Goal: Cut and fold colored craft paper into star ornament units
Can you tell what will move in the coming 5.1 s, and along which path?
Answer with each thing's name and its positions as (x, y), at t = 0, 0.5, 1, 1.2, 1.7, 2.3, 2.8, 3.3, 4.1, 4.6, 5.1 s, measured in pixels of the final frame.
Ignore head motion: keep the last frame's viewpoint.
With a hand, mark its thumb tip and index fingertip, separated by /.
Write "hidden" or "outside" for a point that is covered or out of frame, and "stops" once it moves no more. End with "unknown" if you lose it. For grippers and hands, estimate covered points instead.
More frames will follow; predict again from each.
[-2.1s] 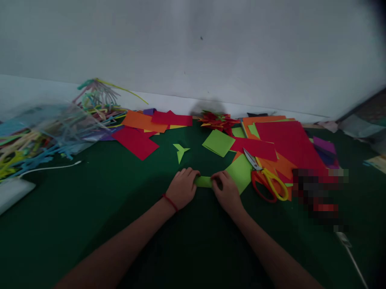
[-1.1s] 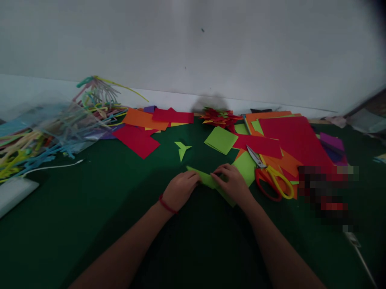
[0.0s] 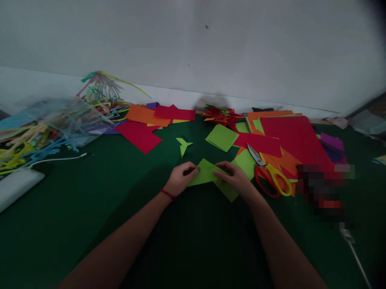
left hand: (199, 169)/(199, 173) (200, 171)/(200, 169) (202, 180)/(209, 178) (199, 179)/(203, 179) (198, 177)/(199, 177) (199, 174)/(199, 173) (199, 173)/(199, 173) (199, 172)/(202, 171) (198, 175)/(205, 171) (196, 174)/(206, 171) (201, 175)/(205, 172)
right hand: (216, 172)/(214, 170) (218, 170)/(216, 174) (217, 169)/(215, 173) (217, 170)/(215, 167) (214, 178)/(212, 178) (213, 174)/(215, 171) (213, 173)/(213, 172) (213, 173)/(212, 173) (218, 177)/(213, 171) (221, 174)/(215, 172) (213, 174)/(213, 170)

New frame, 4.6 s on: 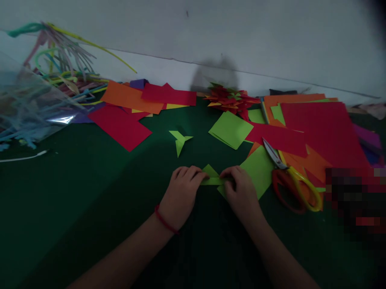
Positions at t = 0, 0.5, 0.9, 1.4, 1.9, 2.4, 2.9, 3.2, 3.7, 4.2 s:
folded lime green paper: (210, 177) (209, 176) (210, 176) (210, 176) (210, 177) (210, 178) (210, 174) (210, 167) (216, 174) (215, 175)
left hand: (196, 182)/(209, 178) (203, 183)/(208, 178) (205, 183)/(207, 179) (195, 181)/(208, 179) (194, 182)/(207, 179) (201, 184)/(206, 179) (196, 180)/(199, 179) (197, 177)/(200, 178) (199, 179)/(201, 175) (201, 181)/(202, 176)
right hand: (229, 181)/(221, 179) (219, 181)/(218, 175) (214, 182)/(217, 172) (224, 183)/(217, 174) (229, 182)/(218, 173) (232, 182)/(219, 175) (236, 168)/(235, 161) (225, 175)/(223, 168) (222, 178)/(220, 176) (221, 181)/(217, 177)

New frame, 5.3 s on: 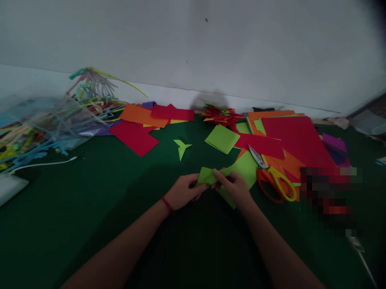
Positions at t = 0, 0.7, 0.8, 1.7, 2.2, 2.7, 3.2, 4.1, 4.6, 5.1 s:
folded lime green paper: (209, 176) (204, 167) (199, 162) (199, 171) (200, 172) (201, 171) stops
left hand: (207, 186)/(206, 189) (199, 172)/(198, 176) (197, 169)/(196, 175) (202, 174)/(203, 172) (203, 175)/(202, 174) (207, 179)/(205, 174) (206, 178)/(206, 173) (207, 178)/(207, 174) (204, 174)/(206, 177) (209, 179)/(208, 173)
right hand: (214, 173)/(213, 181) (216, 172)/(216, 172) (219, 170)/(218, 170) (217, 175)/(211, 166) (209, 186)/(201, 181) (211, 178)/(211, 178) (211, 174)/(212, 172) (211, 173)/(214, 173) stops

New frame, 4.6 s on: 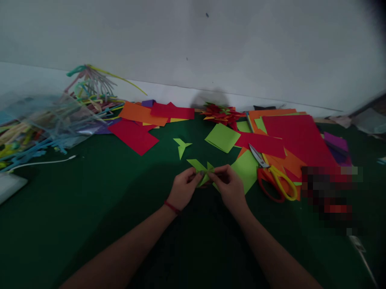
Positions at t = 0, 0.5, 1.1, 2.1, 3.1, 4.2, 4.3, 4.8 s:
folded lime green paper: (203, 172) (203, 171) (203, 171) (203, 172) (206, 167) (211, 164) (211, 165) (212, 168)
left hand: (205, 173)/(206, 176) (210, 178)/(209, 172) (209, 180)/(208, 175) (209, 182)/(209, 173) (206, 176)/(208, 175) (204, 174)/(205, 176) (202, 171)/(205, 175) (204, 174)/(206, 175)
right hand: (210, 173)/(215, 174) (213, 172)/(217, 174) (211, 172)/(215, 173) (211, 176)/(212, 179) (212, 175)/(213, 176) (215, 171)/(218, 176) (216, 171)/(219, 176) (219, 172)/(221, 176)

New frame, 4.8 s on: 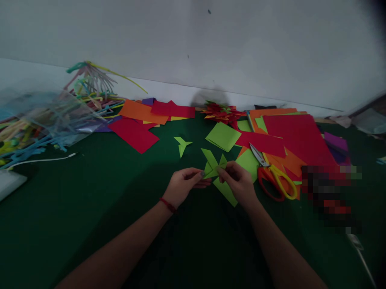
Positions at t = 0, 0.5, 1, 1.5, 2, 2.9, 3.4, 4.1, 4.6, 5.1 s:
folded lime green paper: (212, 166) (208, 168) (205, 171) (208, 169) (204, 171) (206, 177) (209, 183) (204, 179) (207, 181) (209, 176)
left hand: (205, 172)/(206, 174) (211, 178)/(212, 175) (211, 180)/(213, 179) (209, 178)/(215, 181) (211, 181)/(212, 178) (205, 182)/(207, 177) (205, 173)/(205, 177) (202, 172)/(204, 173) (204, 176)/(206, 177) (209, 179)/(210, 176)
right hand: (219, 171)/(222, 174) (216, 174)/(219, 177) (213, 176)/(214, 179) (215, 174)/(218, 177) (212, 176)/(214, 179) (214, 178)/(212, 172) (216, 181)/(210, 178) (218, 183)/(208, 180) (217, 182)/(208, 181) (211, 179)/(212, 178)

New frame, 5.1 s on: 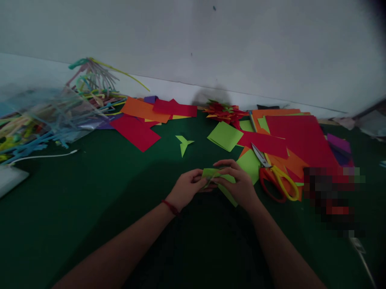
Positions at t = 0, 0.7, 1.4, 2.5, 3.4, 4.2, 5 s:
folded lime green paper: (210, 176) (211, 174) (209, 174) (213, 170) stops
right hand: (213, 179)/(214, 178) (215, 177)/(217, 177) (215, 177)/(215, 179) (220, 169)/(224, 171) stops

